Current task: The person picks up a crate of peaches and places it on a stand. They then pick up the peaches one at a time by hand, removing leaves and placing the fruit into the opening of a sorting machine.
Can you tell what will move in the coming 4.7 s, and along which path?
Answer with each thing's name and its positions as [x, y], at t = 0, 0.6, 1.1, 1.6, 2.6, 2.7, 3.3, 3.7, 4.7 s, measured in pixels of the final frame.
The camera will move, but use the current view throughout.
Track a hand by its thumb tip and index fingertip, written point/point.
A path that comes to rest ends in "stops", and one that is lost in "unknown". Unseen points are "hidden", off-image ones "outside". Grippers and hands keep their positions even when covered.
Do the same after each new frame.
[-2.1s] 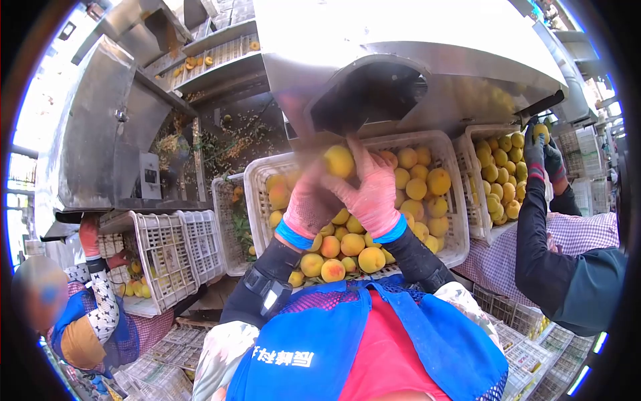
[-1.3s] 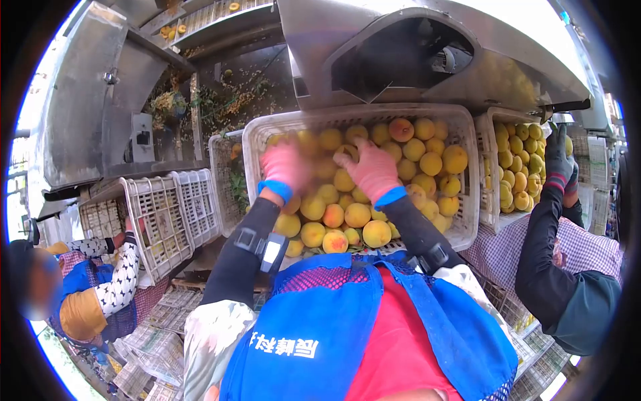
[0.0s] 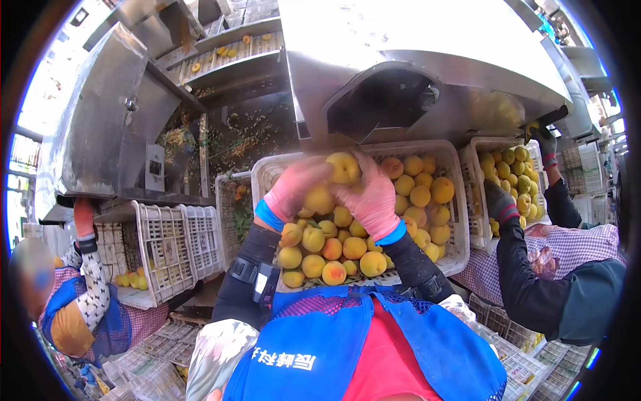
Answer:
yellow peach: [319, 198] [318, 169] [338, 166] hidden hidden hidden hidden hidden hidden
yellow peach: hidden hidden hidden hidden [310, 180] [319, 179] [319, 163] [349, 162] hidden
left hand: [322, 168]/[330, 161] [321, 167]/[333, 154] [314, 159]/[337, 148] [327, 252]/[328, 231] [286, 178]/[317, 161] [289, 177]/[319, 162] [294, 153]/[328, 155] [308, 164]/[335, 167] [302, 200]/[319, 196]
right hand: [331, 187]/[356, 148] [334, 150]/[356, 112] [328, 194]/[354, 141] [348, 107]/[366, 90] [330, 198]/[353, 155] [332, 191]/[361, 146] [340, 133]/[358, 97] [335, 182]/[368, 141] [335, 219]/[338, 185]

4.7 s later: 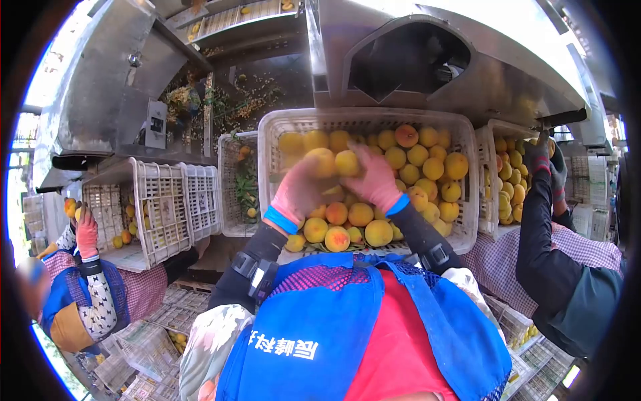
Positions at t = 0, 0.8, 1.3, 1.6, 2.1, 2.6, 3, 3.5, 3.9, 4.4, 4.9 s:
orange-yellow peach: [319, 162] [337, 119] [346, 136] [360, 119] hidden hidden hidden hidden hidden hidden hidden
yellow peach: hidden hidden hidden hidden hidden hidden [343, 135] [378, 91] hidden hidden hidden
yellow peach: hidden hidden hidden hidden hidden [317, 147] [318, 155] [343, 134] [341, 118] [374, 72] hidden
left hand: [312, 156]/[330, 154] [307, 115]/[344, 110] [319, 118]/[352, 115] [352, 128]/[360, 114] [321, 172]/[310, 136] [318, 141]/[317, 138] [313, 141]/[322, 135] [327, 114]/[349, 106] [315, 104]/[355, 109] [333, 156]/[317, 139] [317, 160]/[318, 136]
right hand: [344, 182]/[350, 146] [365, 67]/[390, 43] [336, 164]/[357, 104] [343, 138]/[384, 93] [367, 95]/[388, 82] [342, 134]/[346, 141] [334, 139]/[350, 129] [364, 103]/[396, 70] [342, 122]/[367, 73] [358, 80]/[390, 57] [330, 175]/[344, 157]

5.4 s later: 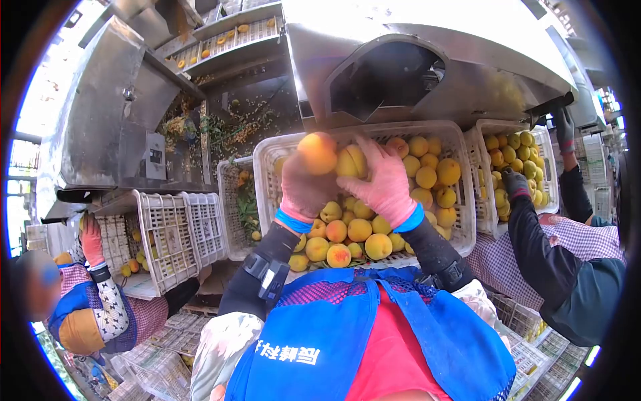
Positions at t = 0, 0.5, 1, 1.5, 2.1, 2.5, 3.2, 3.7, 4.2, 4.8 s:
yellow peach: [351, 162] [358, 94] hidden hidden hidden hidden hidden hidden hidden hidden
red-blushed yellow peach: [317, 153] [316, 147] [338, 139] [365, 96] hidden hidden hidden hidden hidden hidden
yellow peach: hidden hidden hidden hidden hidden hidden [406, 161] [365, 109] hidden hidden
yellow peach: hidden hidden hidden hidden hidden hidden hidden [341, 161] [336, 140] hidden
yellow peach: hidden hidden hidden hidden hidden hidden [380, 183] [334, 193] [333, 177] [336, 163]
left hand: [329, 163]/[332, 140] [284, 148]/[321, 135] [301, 135]/[338, 137] [347, 164]/[350, 168] [358, 169]/[355, 162] [398, 185]/[386, 158] [380, 173]/[387, 167] [322, 164]/[352, 164] [307, 144]/[346, 142] [343, 151]/[350, 139]
right hand: [342, 185]/[360, 133] [350, 107]/[377, 75] [327, 164]/[359, 108] [349, 108]/[379, 71] [404, 101]/[404, 89] [412, 182]/[418, 157] [398, 172]/[415, 149] [351, 126]/[382, 92] [338, 124]/[363, 90] [345, 99]/[364, 78]

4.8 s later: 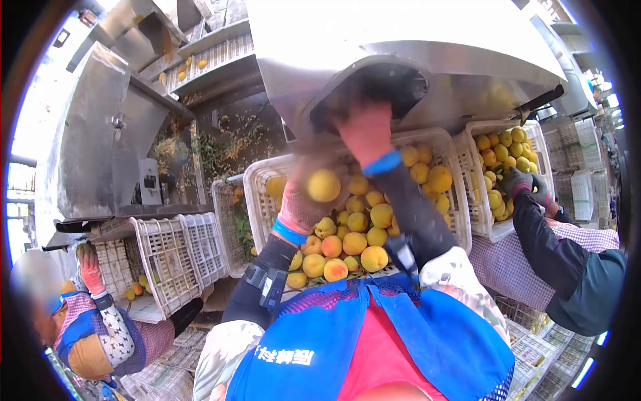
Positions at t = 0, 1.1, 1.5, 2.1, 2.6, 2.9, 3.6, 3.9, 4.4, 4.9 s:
pink-blushed yellow peach: hidden hidden hidden [351, 171] [349, 175] [351, 133] hidden hidden hidden hidden
yellow peach: hidden hidden hidden [320, 182] [311, 176] [305, 171] [315, 174] [337, 155] hidden hidden
left hand: [329, 174]/[337, 160] [348, 201]/[354, 180] [359, 198]/[358, 171] [332, 198]/[334, 165] [291, 181]/[315, 156] [288, 180]/[305, 153] [328, 197]/[303, 152] [337, 196]/[314, 154] [352, 185]/[332, 168] [317, 167]/[338, 161]
right hand: [328, 119]/[346, 95] [363, 124]/[371, 106] [376, 184]/[390, 167] [348, 196]/[357, 148] [335, 200]/[359, 141] [324, 151]/[365, 110] [314, 195]/[334, 153] [330, 174]/[354, 130] [362, 152]/[370, 137] [370, 162]/[364, 152]

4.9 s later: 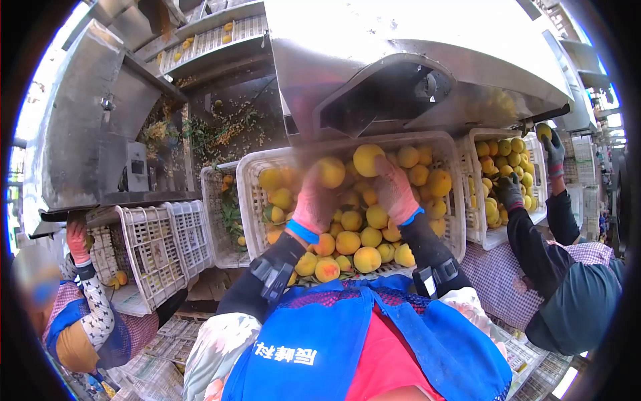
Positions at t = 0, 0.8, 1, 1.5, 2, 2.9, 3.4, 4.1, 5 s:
yellow peach: [369, 159] [345, 159] [348, 145] hidden hidden hidden hidden hidden hidden
yellow peach: [330, 171] [304, 178] [310, 174] [313, 168] [347, 94] hidden hidden hidden hidden
orange-yellow peach: hidden hidden hidden hidden hidden hidden [389, 207] [352, 126] hidden
pale yellow peach: hidden hidden hidden hidden hidden hidden [336, 190] [279, 192] [276, 216]
red-orange peach: hidden hidden hidden hidden hidden hidden hidden [318, 189] [327, 224]
sprig of green leaves: hidden hidden hidden hidden hidden hidden hidden [301, 180] [327, 176]
left hand: [318, 163]/[338, 158] [272, 178]/[314, 152] [283, 173]/[318, 152] [283, 152]/[326, 153] [316, 183]/[314, 178] [386, 234]/[382, 200] [304, 185]/[349, 181] [244, 194]/[303, 164] [239, 211]/[284, 197]
right hand: [374, 163]/[366, 151] [334, 186]/[365, 130] [336, 169]/[362, 116] [321, 155]/[349, 106] [336, 112]/[364, 76] [391, 229]/[401, 192] [367, 228]/[401, 174] [333, 136]/[372, 110] [327, 174]/[317, 167]

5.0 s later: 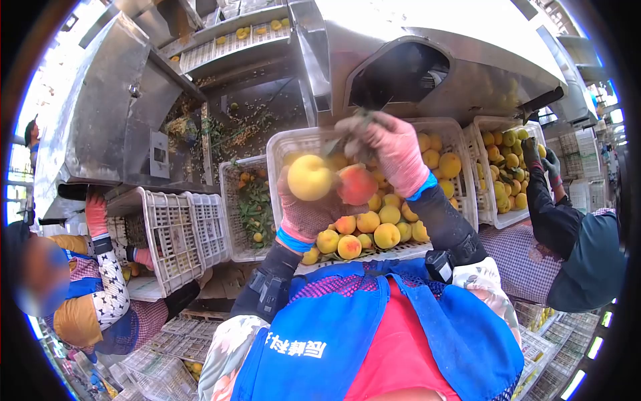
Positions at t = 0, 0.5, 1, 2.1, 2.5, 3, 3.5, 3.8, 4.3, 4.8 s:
pale yellow peach: [309, 177] [325, 145] [326, 139] [323, 142] [332, 150] [369, 85] hidden hidden hidden hidden
red-orange peach: [357, 184] [366, 154] [360, 143] hidden hidden hidden hidden hidden hidden hidden
sprig of green leaves: [361, 130] [378, 158] [379, 142] [387, 84] hidden hidden hidden hidden hidden hidden
yellow peach: hidden hidden hidden hidden hidden hidden hidden hidden [375, 171] [372, 153]
orange-yellow peach: hidden hidden hidden hidden hidden hidden hidden hidden [365, 215] [347, 194]
left hand: [275, 173]/[317, 160] [289, 143]/[332, 128] [291, 142]/[324, 124] [290, 145]/[330, 127] [301, 159]/[331, 138] [362, 200]/[357, 183] [373, 240]/[371, 206] [373, 239]/[366, 207] [370, 221]/[363, 203] [319, 166]/[349, 155]
right hand: [362, 126]/[351, 125] [353, 179]/[379, 127] [354, 167]/[377, 120] [359, 93]/[366, 78] [314, 173]/[348, 116] [354, 95]/[373, 71] [359, 195]/[365, 178] [357, 200]/[366, 181] [375, 179]/[369, 163] [369, 177]/[381, 132]

